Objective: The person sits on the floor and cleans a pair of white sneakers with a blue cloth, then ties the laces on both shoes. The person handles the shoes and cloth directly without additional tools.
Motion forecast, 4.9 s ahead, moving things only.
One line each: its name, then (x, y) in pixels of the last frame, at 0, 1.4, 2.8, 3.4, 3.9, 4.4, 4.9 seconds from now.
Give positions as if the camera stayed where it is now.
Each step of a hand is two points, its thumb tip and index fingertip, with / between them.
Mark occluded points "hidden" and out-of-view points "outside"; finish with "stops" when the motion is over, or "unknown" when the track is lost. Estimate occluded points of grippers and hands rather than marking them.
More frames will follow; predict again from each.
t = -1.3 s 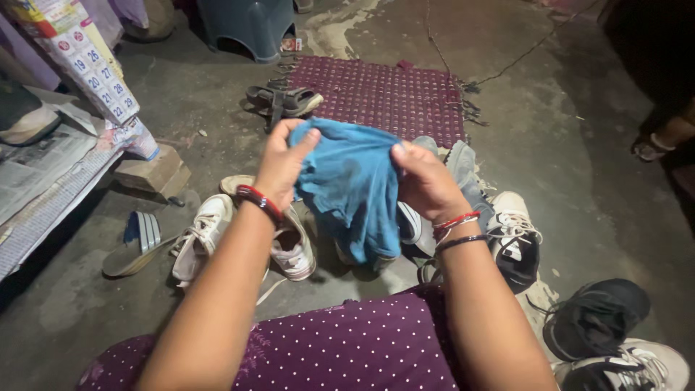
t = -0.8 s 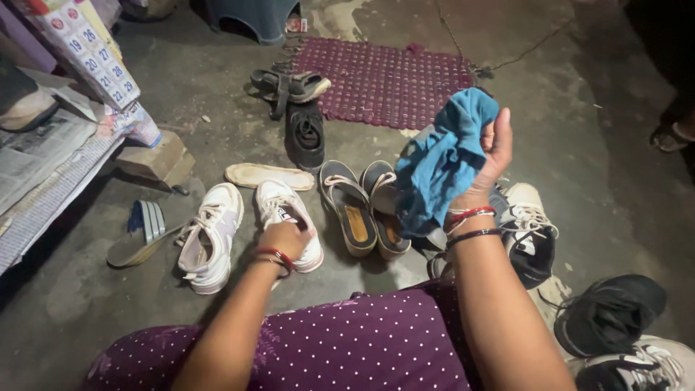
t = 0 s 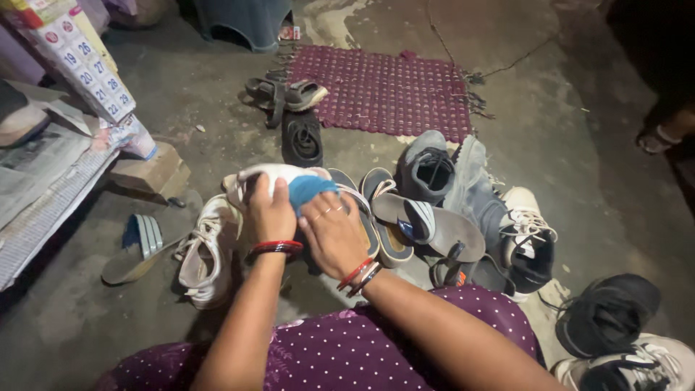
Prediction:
blue cloth: (308, 191) (341, 204) (384, 214) (341, 160) (369, 201) (359, 207) (384, 234)
white sneaker: (277, 182) (279, 167) (313, 196) (281, 181) (337, 199) (332, 219) (308, 215)
left hand: (284, 180)/(272, 172) (332, 185)/(327, 169) (276, 219)/(276, 217) (255, 158)/(250, 176) (344, 182)/(335, 182) (342, 187)/(340, 183) (314, 243)/(313, 237)
right hand: (306, 225)/(306, 213) (338, 173)/(337, 164) (361, 177)/(380, 166) (331, 186)/(330, 165) (363, 150)/(351, 134) (364, 159)/(331, 150) (340, 203)/(331, 197)

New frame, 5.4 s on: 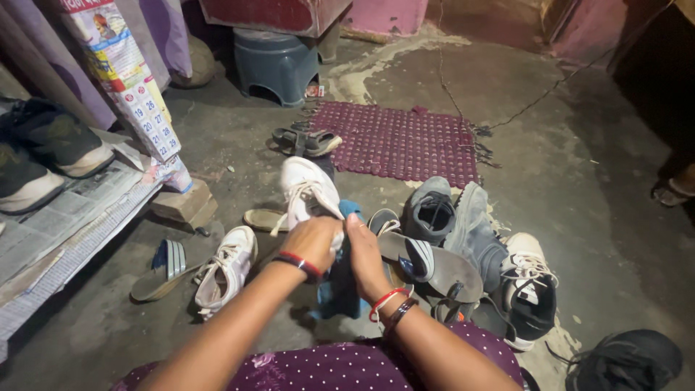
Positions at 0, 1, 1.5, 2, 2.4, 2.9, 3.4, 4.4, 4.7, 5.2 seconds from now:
blue cloth: (342, 266) (383, 226) (359, 295) (342, 305) (342, 314) (344, 313) (385, 287) (398, 275) stops
white sneaker: (311, 201) (342, 250) (319, 257) (294, 251) (306, 273) (307, 266) (314, 283) (317, 277) (317, 201) (303, 235)
left hand: (332, 248)/(343, 236) (322, 306)/(321, 306) (316, 289)/(318, 286) (313, 299)/(312, 294) (306, 281)/(305, 272) (301, 249)/(296, 246) (313, 259)/(308, 254) (305, 267)/(301, 266) (289, 243)/(281, 218) (296, 274)/(289, 267)
right hand: (351, 217)/(335, 215) (376, 194)/(375, 198) (318, 256)/(340, 232) (317, 273)/(332, 256) (319, 284)/(335, 269) (320, 281)/(335, 268) (340, 257)/(347, 249) (332, 274)/(339, 269) (330, 243)/(335, 227) (331, 257)/(331, 250)

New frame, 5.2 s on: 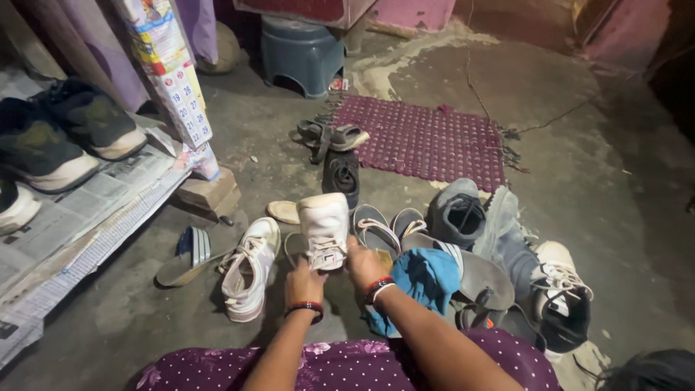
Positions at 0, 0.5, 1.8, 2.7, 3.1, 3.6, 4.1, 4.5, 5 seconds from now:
white sneaker: (325, 231) (366, 225) (337, 281) (331, 285) (314, 278) (315, 284) (310, 281) (312, 280) (331, 285)
left hand: (316, 269)/(309, 263) (310, 221)/(305, 211) (301, 257)/(302, 255) (252, 235)/(247, 226) (294, 276)/(296, 250) (319, 307)/(311, 272) (253, 244)/(253, 236) (324, 234)/(326, 213) (357, 291)/(304, 254)
right hand: (353, 255)/(353, 248) (349, 239)/(347, 224) (351, 261)/(349, 254) (367, 273)/(362, 267) (329, 301)/(345, 292) (362, 318)/(376, 321) (361, 299)/(373, 292) (358, 222)/(343, 224) (428, 189)/(425, 182)

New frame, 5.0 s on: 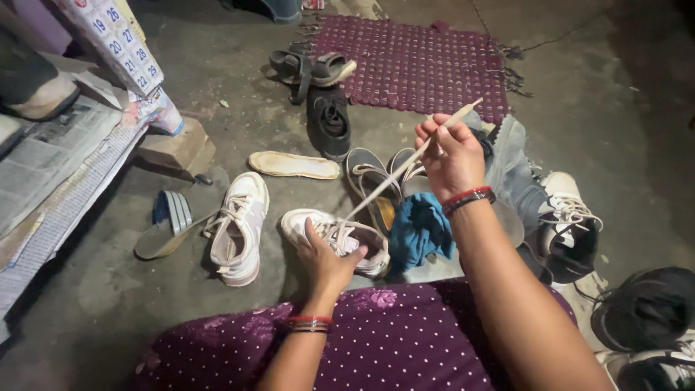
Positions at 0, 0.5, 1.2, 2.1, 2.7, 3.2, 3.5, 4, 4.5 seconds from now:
blue cloth: (419, 230) (419, 230) (419, 230) (419, 230) (419, 230) (421, 232) (419, 237) (442, 163) (479, 127)
white sneaker: (335, 241) (326, 238) (335, 229) (329, 230) (314, 241) (308, 235) (262, 230) (270, 231) (263, 241)
white sneaker: (239, 228) (239, 228) (239, 228) (239, 228) (239, 228) (239, 228) (219, 224) (214, 228) (218, 231)
grey sandal with orange label: (408, 174) (408, 174) (408, 174) (408, 174) (408, 174) (408, 174) (408, 174) (408, 174) (419, 187)
left hand: (362, 246)/(302, 211) (292, 227)/(300, 206) (333, 244)/(331, 214) (328, 245)/(335, 212) (265, 235)/(260, 224) (289, 272)/(282, 257) (255, 264)/(241, 255) (266, 247)/(263, 225) (401, 225)/(364, 194)
right hand: (441, 128)/(438, 119) (450, 119)/(443, 112) (378, 197)/(380, 197) (343, 234)/(344, 235) (350, 231)/(354, 226) (388, 186)/(393, 168) (415, 215)/(423, 187) (459, 148)/(465, 134) (495, 109)/(507, 95)

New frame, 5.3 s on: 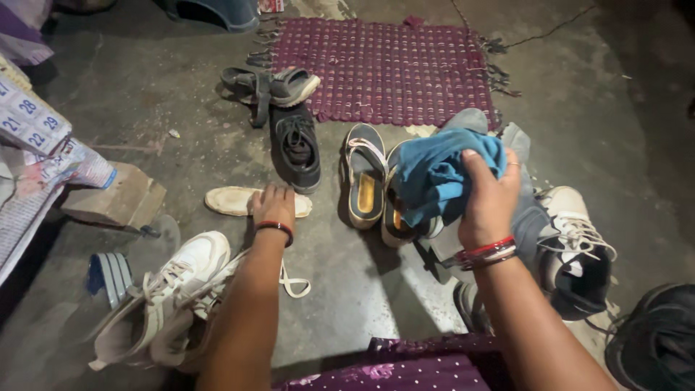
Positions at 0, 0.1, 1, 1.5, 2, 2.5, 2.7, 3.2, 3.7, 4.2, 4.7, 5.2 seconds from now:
blue cloth: (443, 174) (438, 174) (353, 253) (326, 258) (322, 281) (306, 278) (346, 249) (352, 237) (360, 235) (371, 237) (297, 270) (326, 216)
cream insole: (257, 202) (269, 201) (321, 267) (331, 244) (353, 270) (346, 268) (321, 284) (319, 274) (320, 273) (330, 270) (331, 246) (304, 241)
left hand: (289, 204)/(290, 186) (300, 206)/(304, 196) (307, 306)/(322, 287) (307, 298)/(308, 289) (299, 312)/(299, 306) (297, 316)/(297, 309) (293, 321)/(301, 299) (295, 313)/(296, 302) (290, 310)/(289, 304) (298, 313)/(294, 305) (298, 278)/(299, 273) (289, 232)/(299, 220)
right hand: (471, 152)/(484, 142) (466, 156)/(477, 144) (362, 236)/(383, 216) (332, 290)/(315, 271) (318, 305)/(310, 288) (321, 298)/(305, 279) (349, 263)/(354, 262) (355, 250)/(364, 253) (369, 254)/(356, 243) (380, 253)/(367, 235) (310, 282)/(293, 255) (356, 232)/(343, 205)

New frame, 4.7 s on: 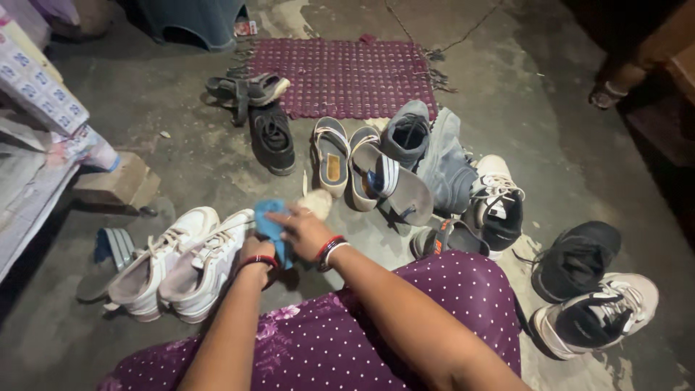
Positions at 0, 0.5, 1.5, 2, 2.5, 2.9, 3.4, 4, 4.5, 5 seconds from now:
blue cloth: (274, 225) (294, 177) (337, 138) (346, 123) (355, 242) stops
white sneaker: (208, 266) (208, 266) (208, 266) (208, 266) (208, 266) (208, 262) (264, 250) (267, 252) (283, 259) (279, 256)
cream insole: (302, 215) (278, 190) (294, 171) (288, 161) (290, 183) (299, 180) (310, 193) (321, 248) (299, 255) hidden
left hand: (275, 241)/(276, 240) (265, 181)/(272, 174) (275, 184)/(258, 168) (271, 175)/(258, 158) (302, 239)/(310, 219) (178, 251)/(154, 262) (242, 245)/(241, 242) (266, 237)/(263, 229) (269, 243)/(269, 236) (271, 241)/(273, 236)
right hand: (285, 236)/(270, 213) (320, 193)/(308, 170) (343, 168)/(339, 138) (354, 165)/(345, 141) (311, 185)/(304, 190) (309, 187)/(305, 178) (319, 197)/(319, 165) (338, 241)/(333, 237) (313, 249)/(313, 243) (287, 253)/(283, 244)

